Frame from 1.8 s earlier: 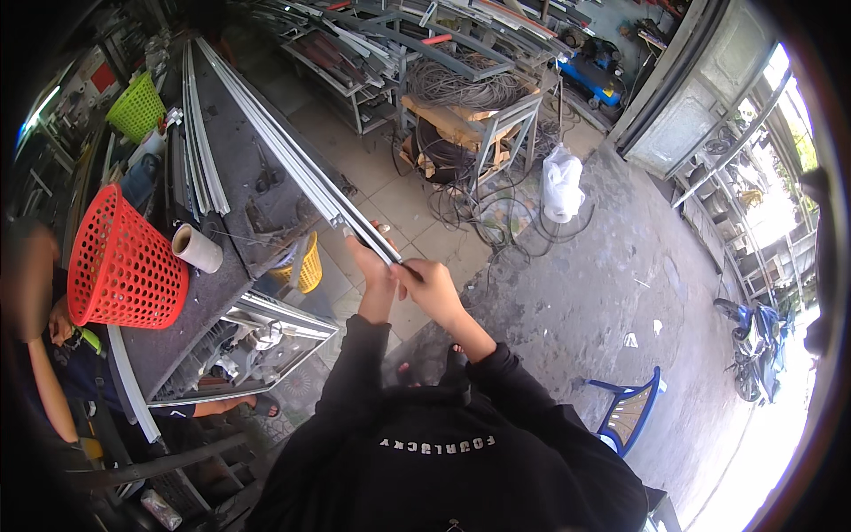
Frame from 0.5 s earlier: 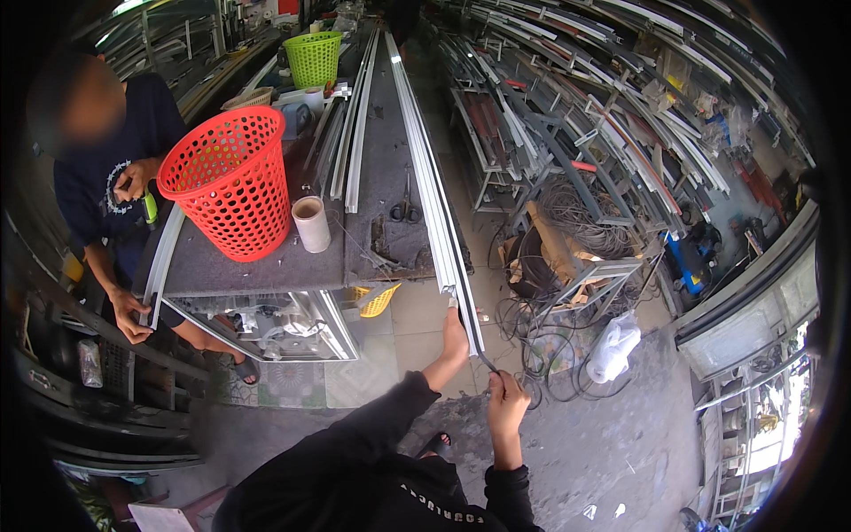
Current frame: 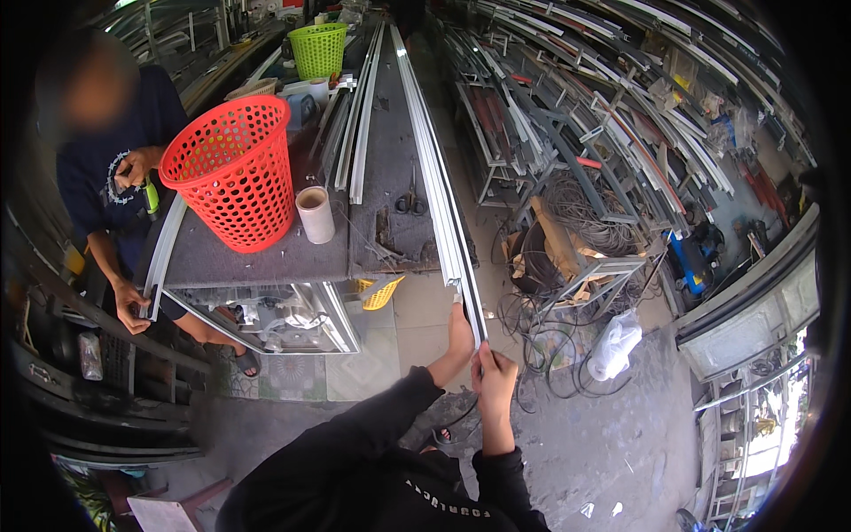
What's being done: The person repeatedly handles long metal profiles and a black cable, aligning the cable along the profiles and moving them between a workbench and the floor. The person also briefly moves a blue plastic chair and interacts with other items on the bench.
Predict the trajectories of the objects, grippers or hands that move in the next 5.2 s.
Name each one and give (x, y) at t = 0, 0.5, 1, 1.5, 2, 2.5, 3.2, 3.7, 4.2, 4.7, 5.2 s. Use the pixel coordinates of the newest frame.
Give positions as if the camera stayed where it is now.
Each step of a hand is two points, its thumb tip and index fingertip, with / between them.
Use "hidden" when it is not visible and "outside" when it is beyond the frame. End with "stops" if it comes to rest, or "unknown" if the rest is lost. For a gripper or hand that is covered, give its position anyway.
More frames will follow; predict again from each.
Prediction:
long aluminium profile with black seal: (447, 213) (448, 200) (444, 186) (450, 199) (448, 202) (447, 204) (449, 207) (451, 204) (451, 207) stops
black rubber seal cable: (479, 372) (503, 378) (491, 375) (498, 370) (482, 374) (502, 376) (478, 368) (499, 381) (480, 373) (480, 366) (488, 391)
right hand: (487, 345)/(475, 363) (505, 386)/(508, 383) (499, 379)/(488, 397) (496, 364)/(496, 367) (486, 356)/(475, 373) (507, 382)/(510, 377) (484, 343)/(473, 350) (504, 389)/(498, 397) (483, 370)/(472, 388) (482, 345)/(473, 360) (492, 394)/(480, 414)

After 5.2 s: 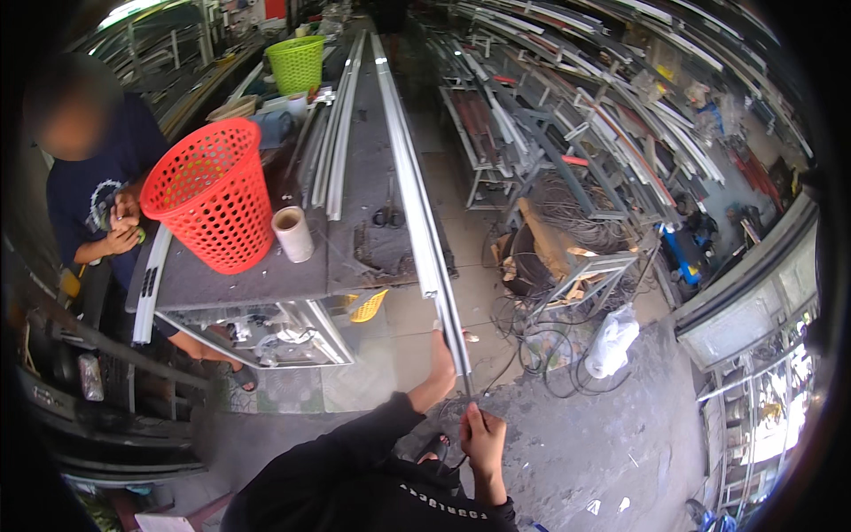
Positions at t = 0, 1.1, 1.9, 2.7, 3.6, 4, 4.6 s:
right hand: (476, 404)/(465, 425) (461, 395)/(450, 411) (479, 418)/(471, 427) (475, 407)/(477, 412) (471, 411)/(461, 422) (464, 368)/(453, 382) (471, 387)/(459, 402)

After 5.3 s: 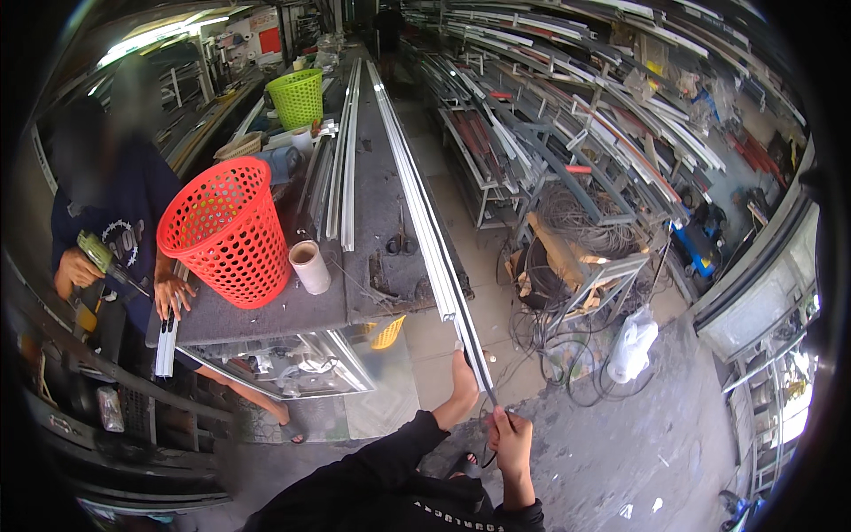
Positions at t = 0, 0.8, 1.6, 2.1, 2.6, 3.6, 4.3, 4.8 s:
black-handled scissors: (402, 241) (402, 241) (402, 241) (402, 241) (402, 241) hidden (454, 277) (565, 388)
left hand: (456, 344)/(481, 351) (456, 342)/(486, 351) (456, 342)/(482, 352) (460, 337)/(481, 350) (464, 341)/(484, 350) (467, 408)/(504, 416) (478, 415)/(502, 410) (469, 414)/(498, 418)
right hand: (497, 408)/(485, 424) (497, 404)/(484, 415) (495, 392)/(483, 407) (495, 396)/(485, 413) (494, 406)/(484, 421) (391, 247)/(393, 248) (444, 269)/(450, 278) (574, 397)/(563, 402)

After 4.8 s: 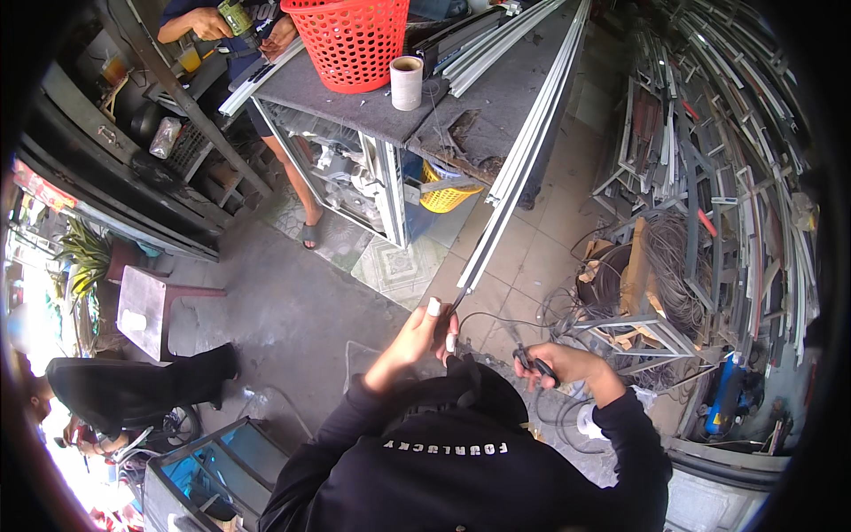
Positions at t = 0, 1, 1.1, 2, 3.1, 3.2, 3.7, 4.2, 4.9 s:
long aluminium profile with black seal: (533, 157) (533, 157) (533, 157) (533, 157) (533, 157) (533, 157) (533, 157) (562, 98) (563, 118)
black rubber seal cable: (448, 317) (457, 316) (456, 314) (451, 313) (451, 339) (467, 337) (547, 291) (561, 292) (562, 232)
black-handled scissors: (532, 362) (484, 302) (489, 302) (512, 279) (494, 116) stops
left hand: (433, 298)/(456, 331) (466, 328)/(452, 328) (461, 326)/(453, 326) (446, 312)/(449, 326) (461, 359)/(456, 344) (476, 370)/(473, 351) (500, 271)/(497, 234) (488, 265)/(492, 244) (511, 270)/(493, 238)
right hand: (532, 379)/(520, 376) (498, 317)/(514, 334) (497, 317)/(514, 334) (503, 291)/(509, 297) (472, 336)/(454, 317) (467, 363)/(450, 344) (547, 280)/(540, 298) (560, 268)/(553, 285) (558, 234)/(550, 247)

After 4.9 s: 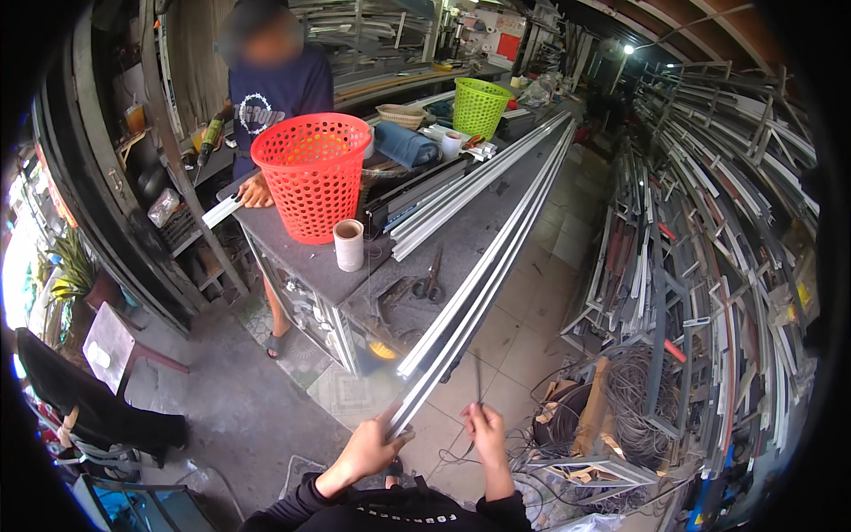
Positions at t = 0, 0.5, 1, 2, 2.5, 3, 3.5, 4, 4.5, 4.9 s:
long aluminium profile with black seal: (499, 286) (500, 287) (497, 282) (504, 259) (503, 257) (491, 262) (486, 277) stops
long aluminium profile: (485, 266) (485, 266) (485, 266) (485, 266) (485, 266) (485, 266) (478, 274) (485, 269) (465, 281) (459, 290)
black rubber seal cable: (479, 402) (517, 287) (516, 287) (524, 250) (516, 242) (501, 280) (477, 357) (451, 428) (392, 434) (335, 448)
left hand: (410, 437)/(401, 405) (407, 463)/(405, 419) (401, 464)/(401, 421) (433, 397)/(380, 347) (425, 390)/(405, 343) (425, 388)/(421, 346) (419, 348)/(412, 349) (399, 384)/(381, 386) (401, 380)/(415, 392) (360, 472)/(368, 473)
right hand: (473, 404)/(464, 414) (497, 279)/(516, 273) (500, 284)/(509, 278) (509, 245)/(520, 242) (508, 237)/(520, 233) (501, 285)/(500, 283) (479, 364)/(465, 371) (463, 430)/(452, 437) (391, 439)/(383, 443) (303, 447)/(294, 449)

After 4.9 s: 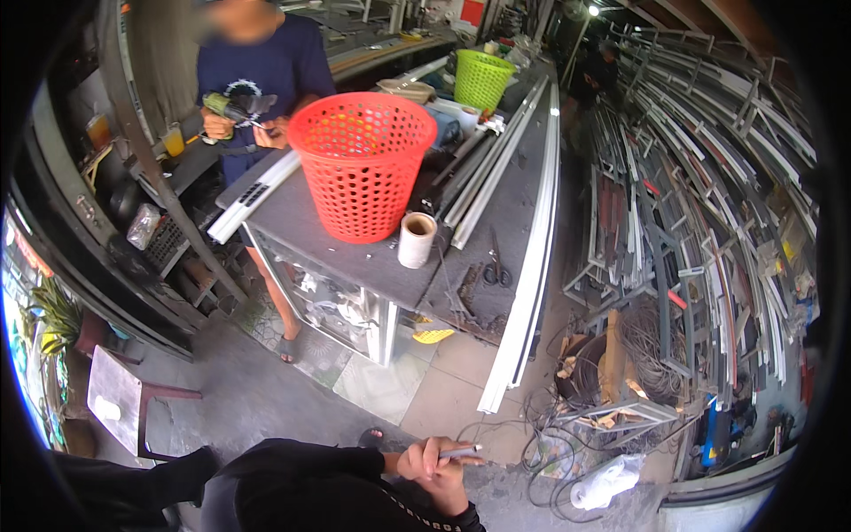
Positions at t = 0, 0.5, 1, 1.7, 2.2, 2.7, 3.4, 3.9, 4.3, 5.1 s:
long aluminium profile: (531, 273) (531, 273) (531, 273) (531, 273) (531, 273) (531, 273) (531, 273) (527, 285) (526, 301) (526, 303)
black rubber seal cable: (449, 454) (429, 505) (407, 510) outside outside outside (478, 492) (461, 448) (470, 433) (466, 442)
left hand: (459, 466)/(461, 464) (339, 474)/(345, 460) (309, 473)/(324, 479) (204, 506)/(218, 490) unknown
right hand: (466, 469)/(449, 474) (570, 528)/outside (532, 516)/(520, 514) (362, 515)/(357, 510) outside outside (508, 483)/(490, 474) (471, 439)/(454, 433) (485, 423)/(465, 427) (469, 444)/(445, 448)

